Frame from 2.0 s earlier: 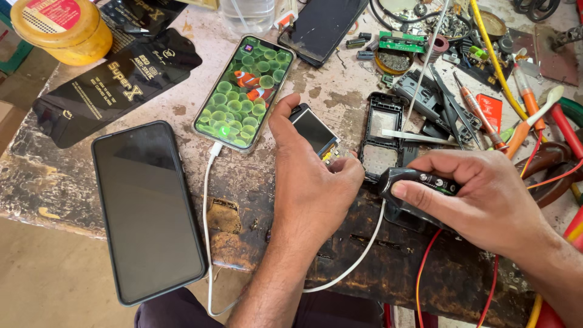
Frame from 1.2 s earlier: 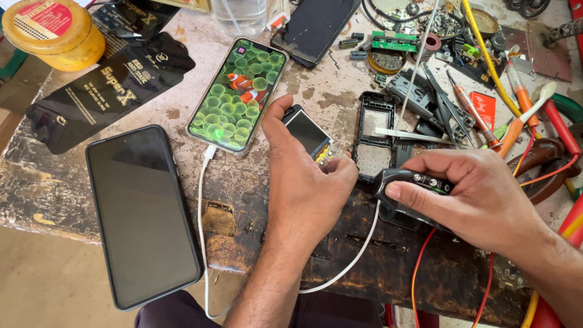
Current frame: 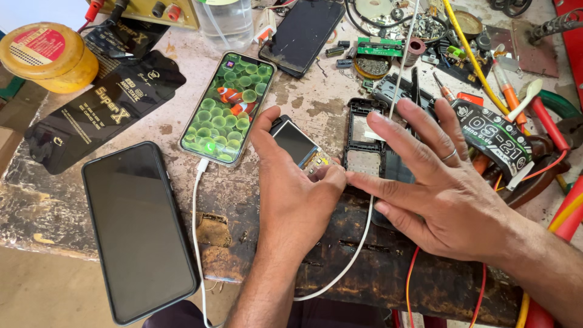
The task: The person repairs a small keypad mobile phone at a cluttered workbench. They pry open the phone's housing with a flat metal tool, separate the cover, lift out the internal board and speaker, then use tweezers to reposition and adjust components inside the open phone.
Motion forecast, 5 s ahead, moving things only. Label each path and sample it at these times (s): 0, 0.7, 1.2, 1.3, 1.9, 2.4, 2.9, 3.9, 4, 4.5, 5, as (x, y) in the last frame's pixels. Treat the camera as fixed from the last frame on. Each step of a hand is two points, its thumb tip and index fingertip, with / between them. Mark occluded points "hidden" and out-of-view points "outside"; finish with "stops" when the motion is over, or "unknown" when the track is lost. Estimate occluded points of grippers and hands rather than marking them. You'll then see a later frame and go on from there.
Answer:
keypad phone circuit board with screen: (301, 149) (299, 151) (296, 151) (296, 151) (298, 157) (292, 157) (289, 161) stops
long black tweezers: (415, 89) (415, 89) (415, 89) (415, 89) (415, 89) (487, 78) (478, 129) (440, 228) (440, 228) (436, 230) (435, 230)
left hand: (332, 166)/(278, 111) (332, 164)/(276, 111) (334, 164)/(276, 110) (333, 164)/(275, 110) (330, 166)/(272, 109) (323, 169)/(268, 114) (325, 181)/(263, 117) (330, 189)/(266, 118) stops
right hand: (382, 207)/(356, 186) (384, 189)/(382, 166) (368, 169)/(362, 127) (365, 173)/(361, 128) (459, 73)/(457, 102) (460, 83)/(459, 44) (443, 152)/(438, 160) (377, 219)/(393, 208) (376, 216)/(395, 207) (372, 217)/(390, 207) (371, 217)/(387, 206)

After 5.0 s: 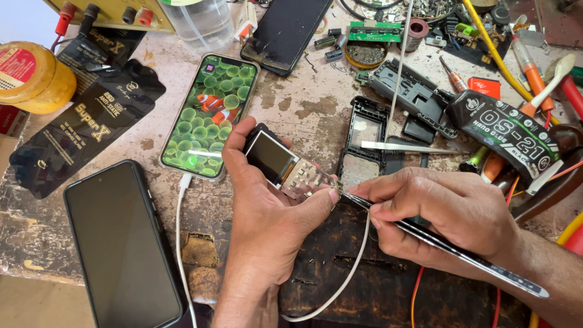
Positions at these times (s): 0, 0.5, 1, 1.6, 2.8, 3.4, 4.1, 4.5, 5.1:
long black tweezers: (442, 243) (442, 244) (441, 245) (439, 245) (442, 248) (455, 244) (444, 244) stops

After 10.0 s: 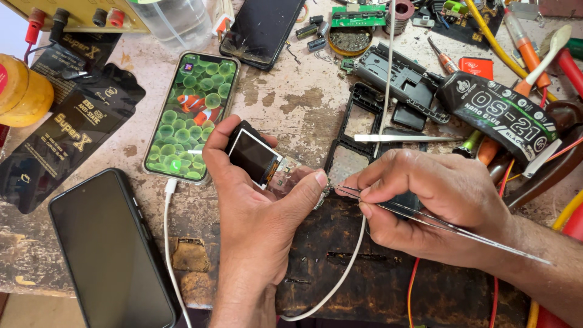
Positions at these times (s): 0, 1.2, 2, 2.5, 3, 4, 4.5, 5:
keypad phone circuit board with screen: (271, 169) (270, 170) (270, 169) (276, 165) (268, 170) (263, 177) stops
long black tweezers: (441, 226) (444, 221) (426, 190) (419, 183) (465, 177) (468, 167) (472, 150) (458, 165)
left hand: (320, 179)/(242, 122) (319, 186)/(238, 120) (319, 185)/(235, 120) (319, 179)/(239, 116) (310, 187)/(235, 124) (310, 187)/(227, 131) stops
right hand: (362, 208)/(376, 195) (363, 206)/(379, 194) (365, 193)/(350, 155) (361, 177)/(346, 146) (373, 182)/(360, 145) (391, 180)/(376, 147) (395, 177)/(380, 153) (374, 199)/(361, 183)

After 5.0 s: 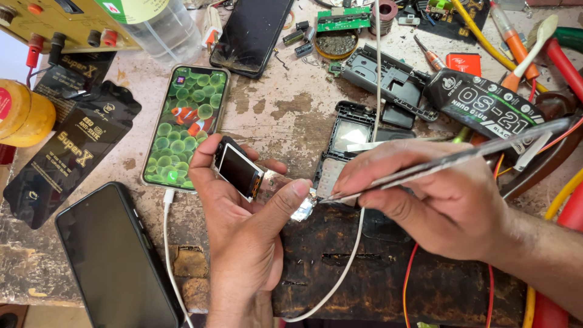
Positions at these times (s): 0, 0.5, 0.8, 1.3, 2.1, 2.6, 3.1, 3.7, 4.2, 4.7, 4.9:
long black tweezers: (448, 161) (435, 158) (437, 173) (438, 174) (438, 171) (439, 175) (440, 173) (441, 172) (443, 166) (463, 117) (470, 106)
right hand: (367, 199)/(354, 184) (357, 195)/(343, 181) (356, 200)/(343, 184) (356, 201)/(345, 186) (356, 201)/(343, 188) (356, 201)/(345, 186) (356, 199)/(345, 184) (358, 195)/(345, 182) (366, 191)/(354, 176) (398, 141)/(384, 123) (402, 133)/(387, 113)

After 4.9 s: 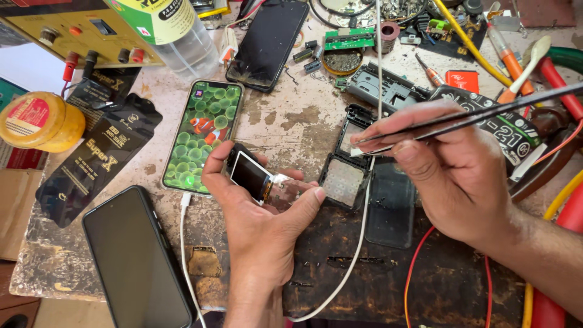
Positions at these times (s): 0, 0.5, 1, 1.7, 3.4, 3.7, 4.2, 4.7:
keypad phone circuit board with screen: (269, 184) (272, 180) (275, 173) (269, 180) (277, 207) stops
black OS-21 glue tube: (492, 123) (492, 123) (492, 123) (444, 110) (337, 296) (346, 276) (346, 274) (351, 277)
long black tweezers: (467, 119) (419, 74) (446, 33) hidden (476, 81) stops
small black glue cap: hidden hidden hidden hidden hidden (395, 179) (396, 226) (377, 226)
left hand: (317, 193)/(234, 144) (315, 185)/(237, 140) (293, 185)/(224, 140) (299, 190)/(239, 146) (339, 298)/(347, 264) (352, 269)/(350, 242) (389, 264)/(356, 246) (382, 259)/(362, 244)
right hand: (404, 144)/(390, 125) (389, 125)/(395, 69) (443, 94)/(459, 10) (430, 121)/(442, 78) unknown

